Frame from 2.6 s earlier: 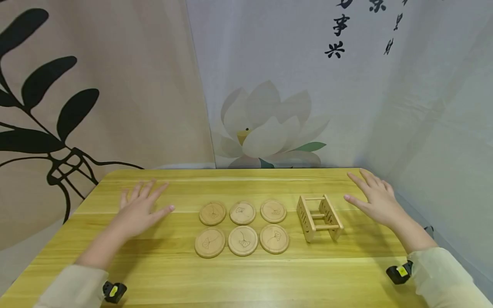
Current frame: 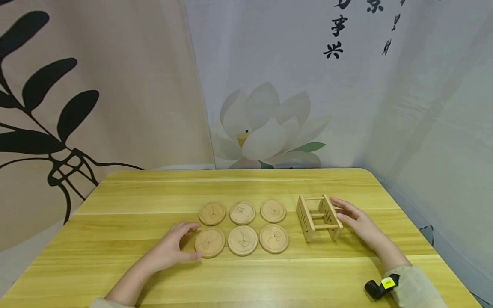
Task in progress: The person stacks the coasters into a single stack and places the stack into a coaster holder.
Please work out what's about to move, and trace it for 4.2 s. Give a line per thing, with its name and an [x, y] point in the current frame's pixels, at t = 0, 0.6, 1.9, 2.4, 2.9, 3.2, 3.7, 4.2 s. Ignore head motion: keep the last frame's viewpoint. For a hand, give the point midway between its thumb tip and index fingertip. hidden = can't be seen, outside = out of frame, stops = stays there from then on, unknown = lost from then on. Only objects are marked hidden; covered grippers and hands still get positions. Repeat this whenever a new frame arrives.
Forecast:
round wooden coaster: [210, 242] [210, 242] [210, 242] [210, 242] [214, 239] [219, 238] [228, 238] [236, 238]
left hand: [198, 239] [203, 242] [206, 244] [207, 242] [210, 240] [215, 239] [223, 238] [231, 238]

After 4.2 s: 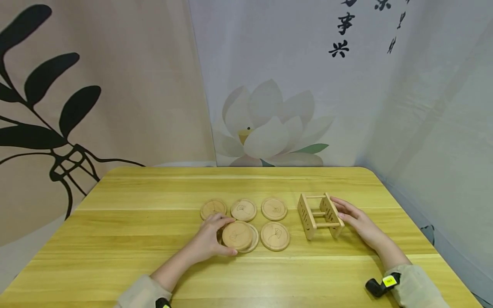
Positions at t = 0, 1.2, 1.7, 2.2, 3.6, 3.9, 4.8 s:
left hand: [232, 236] [238, 236] [238, 236] [231, 227] [211, 207] stops

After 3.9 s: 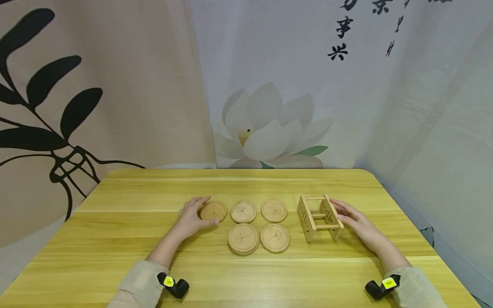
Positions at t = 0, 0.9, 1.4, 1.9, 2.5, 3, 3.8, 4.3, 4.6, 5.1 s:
round wooden coaster: [213, 212] [213, 211] [213, 211] [214, 212] [219, 216] [226, 221] [236, 230] [241, 235] stops
left hand: [210, 208] [211, 211] [211, 210] [213, 210] [218, 214] [224, 219] [235, 228] [240, 233] stops

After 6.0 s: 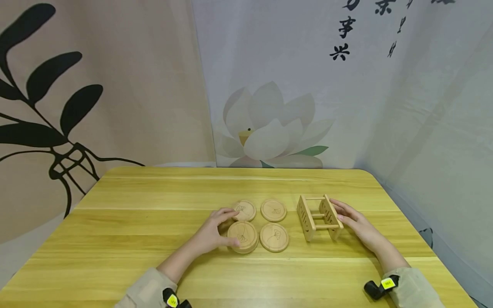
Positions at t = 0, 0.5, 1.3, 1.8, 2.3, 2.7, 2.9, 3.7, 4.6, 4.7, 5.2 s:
left hand: [235, 226] [228, 214] [229, 207] [233, 209] [234, 210] [236, 209] [235, 209] [234, 207] [231, 204] [230, 204] [231, 210]

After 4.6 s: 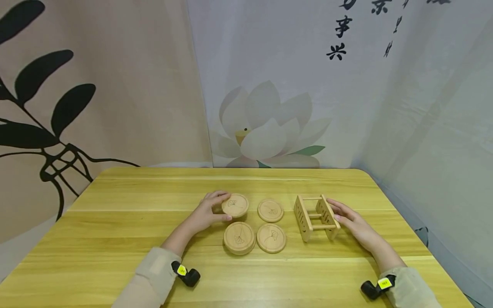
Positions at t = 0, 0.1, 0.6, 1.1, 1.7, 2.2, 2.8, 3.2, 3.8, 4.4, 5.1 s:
round wooden coaster: [235, 204] [235, 204] [237, 210] [236, 220] [237, 229] [238, 233] stops
left hand: [227, 205] [227, 205] [228, 211] [227, 219] [228, 228] [229, 232] [229, 234] [230, 234] [232, 232] [244, 227] [264, 232]

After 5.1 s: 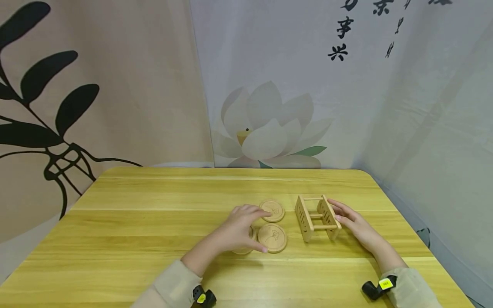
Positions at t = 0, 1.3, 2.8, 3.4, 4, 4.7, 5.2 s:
round wooden coaster: [272, 238] [272, 238] [278, 238] [276, 234] [266, 228] [248, 229] [240, 230]
left hand: [265, 231] [275, 240] [280, 241] [278, 235] [267, 229] [250, 231] [242, 232]

